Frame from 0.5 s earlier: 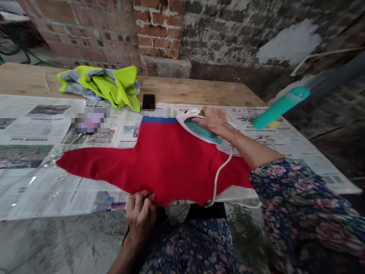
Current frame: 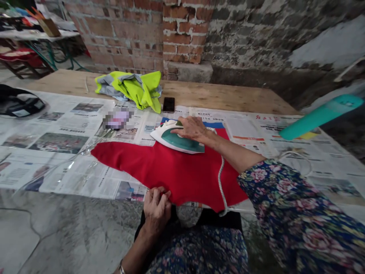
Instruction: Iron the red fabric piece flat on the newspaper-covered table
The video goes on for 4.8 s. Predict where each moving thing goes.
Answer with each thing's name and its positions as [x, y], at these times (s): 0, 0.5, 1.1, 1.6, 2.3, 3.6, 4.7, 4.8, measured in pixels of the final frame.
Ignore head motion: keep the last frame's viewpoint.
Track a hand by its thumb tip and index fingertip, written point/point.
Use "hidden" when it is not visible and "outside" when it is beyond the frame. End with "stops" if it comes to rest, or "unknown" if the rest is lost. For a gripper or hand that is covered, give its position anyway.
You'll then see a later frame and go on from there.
white and teal steam iron: [178, 137] [230, 153] [153, 162] [118, 152] [181, 183] [325, 220] [219, 147] [214, 143]
red fabric piece with blue hem: [191, 164] [191, 164] [191, 164] [191, 164] [191, 164] [189, 156] [190, 164] [190, 164]
left hand: [162, 196]/[170, 194] [164, 196]/[171, 193] [170, 204]/[177, 197] [170, 204]/[176, 197] [162, 197]/[162, 200] [172, 196]/[172, 191] [214, 205]/[217, 192] [214, 206]/[217, 192]
right hand: [169, 130]/[176, 124] [224, 143]/[230, 140] [145, 159]/[152, 148] [103, 151]/[113, 139] [171, 176]/[179, 166] [327, 196]/[333, 198] unknown

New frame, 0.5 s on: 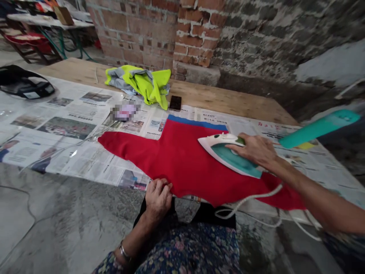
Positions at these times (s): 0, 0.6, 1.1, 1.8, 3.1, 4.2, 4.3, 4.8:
white and teal steam iron: [231, 154] [157, 155] [124, 141] [183, 176] [315, 222] [221, 147] [216, 143] [202, 128]
left hand: [165, 188]/[171, 186] [170, 196]/[177, 190] [170, 196]/[176, 190] [163, 188]/[164, 191] [172, 188]/[173, 183] [211, 202]/[215, 189] [212, 203]/[215, 189] [212, 205]/[217, 191]
right hand: [226, 144]/[233, 142] [150, 151]/[157, 142] [111, 138]/[120, 129] [175, 168]/[182, 161] [319, 200]/[324, 203] unknown

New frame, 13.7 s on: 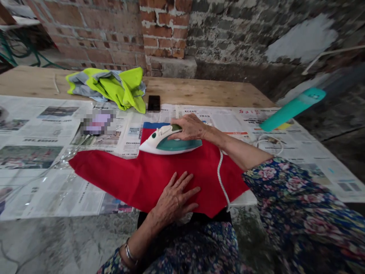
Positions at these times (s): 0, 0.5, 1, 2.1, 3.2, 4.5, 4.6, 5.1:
white and teal steam iron: [171, 141] [167, 131] [215, 147] [223, 184] [225, 166] [189, 131] [194, 140] [180, 201]
left hand: [194, 204]/[199, 189] [195, 205]/[199, 189] [192, 200]/[197, 186] [192, 126]/[190, 123] [228, 149]/[220, 154] [205, 116]/[192, 119] [205, 128]/[193, 132] [189, 197]/[167, 206]
right hand: [167, 138]/[170, 131] [159, 124]/[164, 119] [205, 137]/[215, 142] [206, 177]/[221, 173] [228, 169]/[220, 160] [227, 166]/[224, 157] stops

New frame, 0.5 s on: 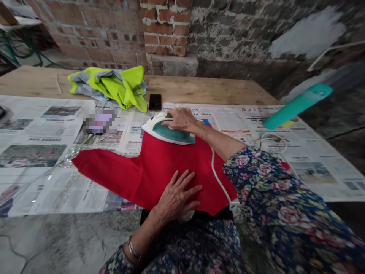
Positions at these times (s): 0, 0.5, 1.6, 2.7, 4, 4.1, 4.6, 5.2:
white and teal steam iron: [169, 129] [217, 146] [225, 182] [227, 164] [191, 129] [196, 139] [182, 199] [146, 166]
left hand: [197, 203]/[201, 187] [193, 198]/[199, 184] [193, 124]/[191, 121] [230, 147]/[222, 152] [206, 114]/[193, 117] [207, 126]/[195, 130] [191, 195]/[169, 204] [155, 153]/[142, 161]
right hand: [161, 123]/[165, 117] [206, 136]/[217, 140] [208, 176]/[223, 171] [230, 167]/[222, 159] [228, 165]/[226, 156] [229, 165]/[226, 156] [230, 166]/[227, 156] [220, 162]/[215, 152]

